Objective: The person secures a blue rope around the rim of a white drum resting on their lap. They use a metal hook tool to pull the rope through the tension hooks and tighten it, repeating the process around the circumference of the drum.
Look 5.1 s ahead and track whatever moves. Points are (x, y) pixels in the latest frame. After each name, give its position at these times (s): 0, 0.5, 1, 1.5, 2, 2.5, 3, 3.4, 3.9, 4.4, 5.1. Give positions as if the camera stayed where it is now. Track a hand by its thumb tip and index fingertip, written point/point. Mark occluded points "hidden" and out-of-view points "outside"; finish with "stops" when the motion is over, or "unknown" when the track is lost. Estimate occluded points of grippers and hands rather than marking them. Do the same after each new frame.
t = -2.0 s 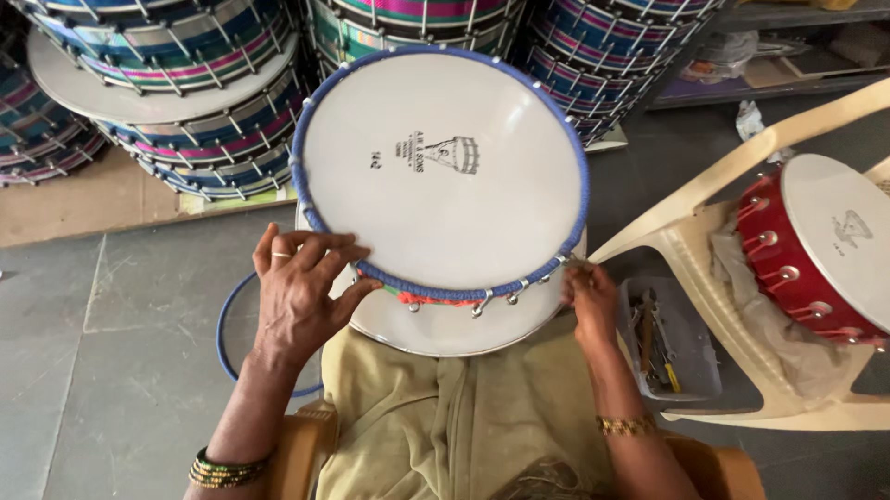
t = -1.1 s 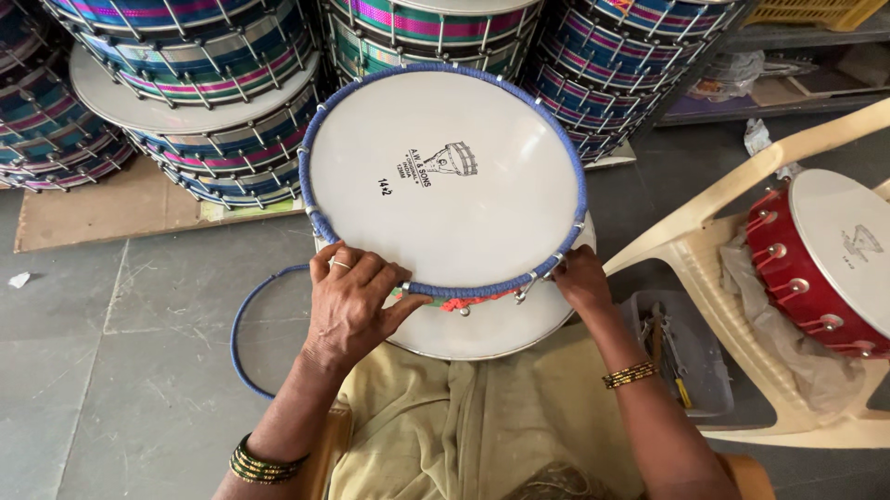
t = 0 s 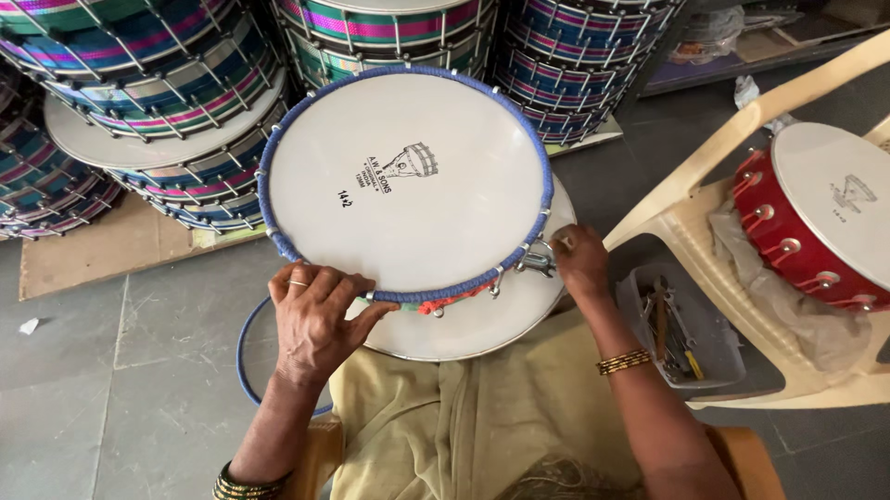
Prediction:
white drum with blue rim: (406, 183) (409, 185) (406, 185) (404, 184) (403, 183) (400, 184) (397, 185) (396, 184) (382, 187) (390, 182) (398, 185)
metal tension bolt: hidden hidden hidden hidden hidden (560, 240) (542, 287) (519, 306) (495, 342) (476, 336) (455, 313)
left hand: (394, 309)/(366, 286) (393, 310)/(366, 287) (394, 309)/(365, 288) (393, 308)/(365, 285) (394, 308)/(366, 286) (393, 309)/(367, 286) (392, 311)/(365, 287) (391, 311)/(368, 273) (254, 276)/(251, 241) (378, 292)/(373, 278) (415, 308)/(409, 286)
right hand: (557, 243)/(558, 239) (539, 247)/(538, 252) (543, 256)/(541, 250) (550, 248)/(551, 240) (524, 255)/(527, 245) (564, 235)/(563, 231) (561, 294)/(554, 286) (538, 321)/(523, 301) (493, 338)/(487, 327) (482, 341)/(472, 330) (463, 315)/(455, 306)

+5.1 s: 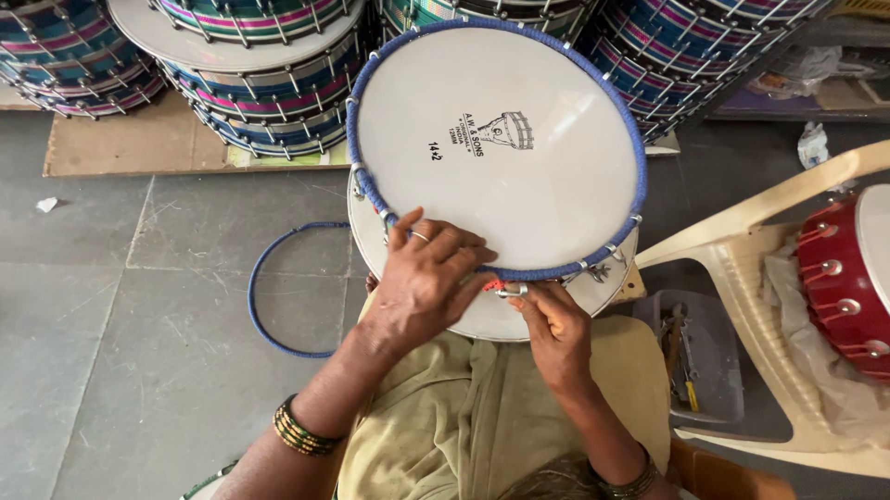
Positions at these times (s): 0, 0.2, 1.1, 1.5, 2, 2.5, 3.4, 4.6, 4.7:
small metal tension hook: hidden hidden hidden (608, 255) (607, 253) (491, 301) hidden hidden hidden
left hand: (486, 279)/(485, 256) (511, 299)/(511, 264) (517, 283)/(514, 265) (513, 284)/(509, 269) (514, 284)/(510, 270) (515, 282)/(510, 267) (519, 284)/(514, 266) stops
right hand: (520, 296)/(512, 285) (513, 296)/(509, 287) (526, 308)/(532, 302) (619, 274)/(617, 260) (604, 270)/(606, 265) (499, 311)/(492, 307) (493, 303)/(476, 294) (506, 298)/(481, 290) (507, 297)/(483, 290)

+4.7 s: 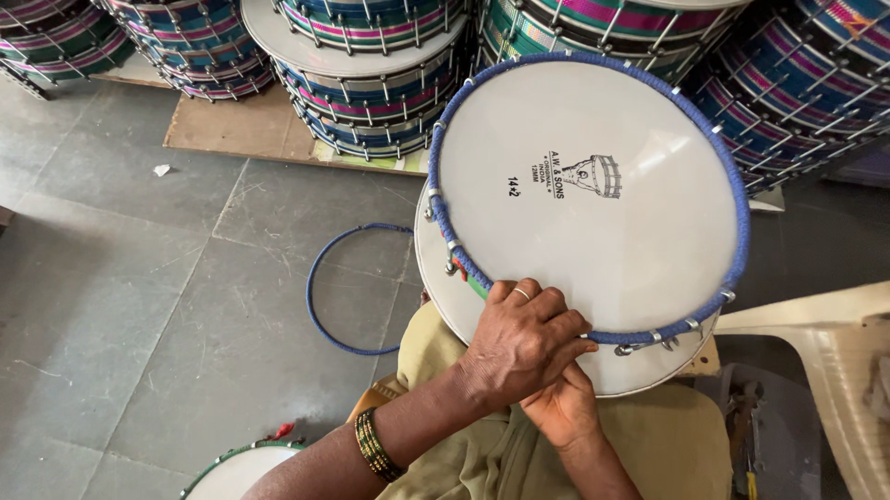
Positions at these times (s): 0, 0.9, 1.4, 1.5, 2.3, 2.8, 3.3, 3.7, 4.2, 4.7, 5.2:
right hand: (564, 345)/(540, 332) (560, 344)/(537, 332) (561, 347)/(542, 334) (561, 352)/(543, 338) (556, 343)/(539, 334) (562, 347)/(540, 335) (568, 361)/(558, 352) (556, 366)/(548, 363) (550, 357)/(542, 346) (545, 352)/(527, 341) (549, 351)/(531, 341)

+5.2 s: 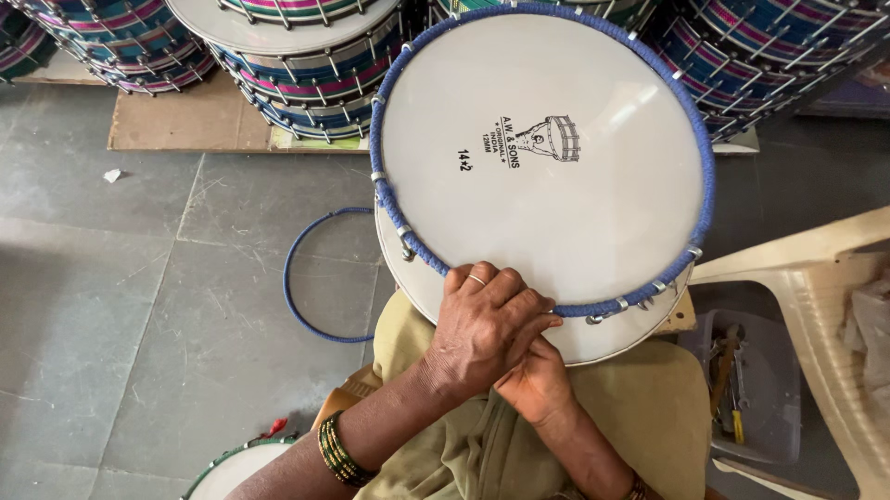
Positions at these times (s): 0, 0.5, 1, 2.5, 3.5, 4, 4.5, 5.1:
white drum with blue rim: (542, 160) (541, 164) (541, 164) (541, 166) (537, 172) (535, 171) (538, 170) (524, 162)
left hand: (556, 328)/(541, 309) (553, 325)/(540, 308) (554, 325)/(538, 308) (550, 335)/(538, 313) (547, 338)/(538, 317) (545, 337)/(535, 316) (546, 336)/(539, 316) (531, 325)/(530, 306)
right hand: (528, 321)/(508, 313) (526, 315)/(504, 309) (532, 326)/(517, 319) (531, 329)/(518, 323) (531, 333)/(520, 337) (529, 328)/(524, 346) (521, 330)/(508, 351) (518, 332)/(532, 354)

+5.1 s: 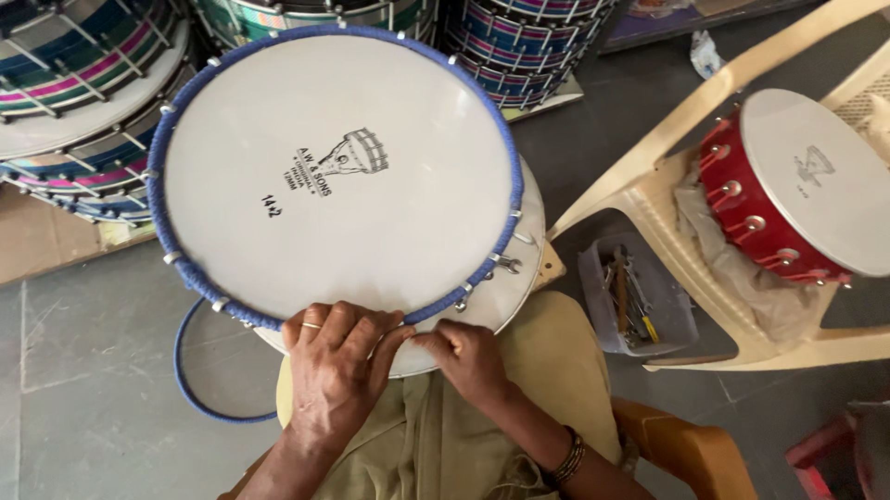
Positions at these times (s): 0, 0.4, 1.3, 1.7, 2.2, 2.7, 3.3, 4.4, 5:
white drum with blue rim: (335, 181) (331, 178) (347, 174) (350, 174) (349, 177) (346, 186) (329, 198) stops
right hand: (415, 337)/(438, 351) (415, 333)/(431, 343) (421, 324)/(421, 327) (417, 327)/(419, 332) (418, 323)/(409, 343) (414, 331)/(411, 344) (416, 322)/(410, 333) (420, 318)/(410, 330) (428, 315)/(410, 313)

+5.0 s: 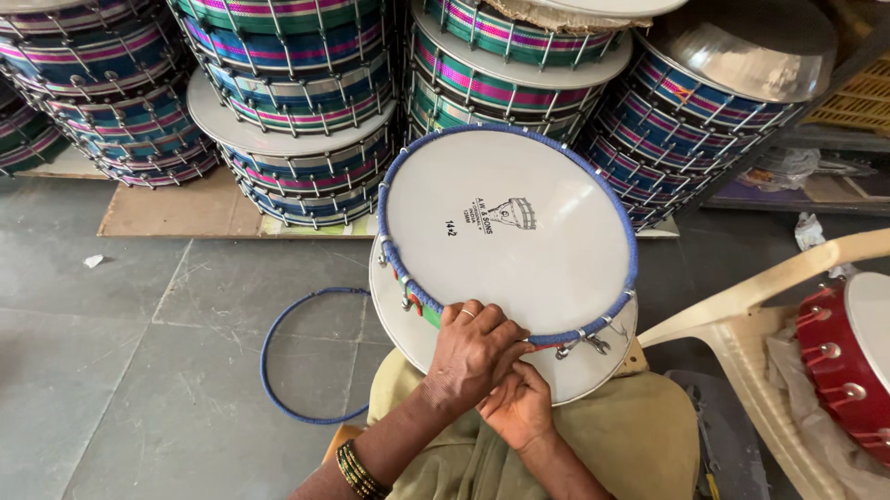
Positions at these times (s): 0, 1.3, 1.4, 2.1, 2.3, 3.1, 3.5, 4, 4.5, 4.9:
right hand: (518, 361)/(505, 354) (515, 362)/(506, 366) (515, 360)/(505, 364) (514, 362)/(508, 371) (515, 364)/(508, 371) (512, 367)/(507, 369) (516, 367)/(511, 363) (518, 374)/(511, 369) (515, 380)/(512, 374) (516, 383)/(512, 379)

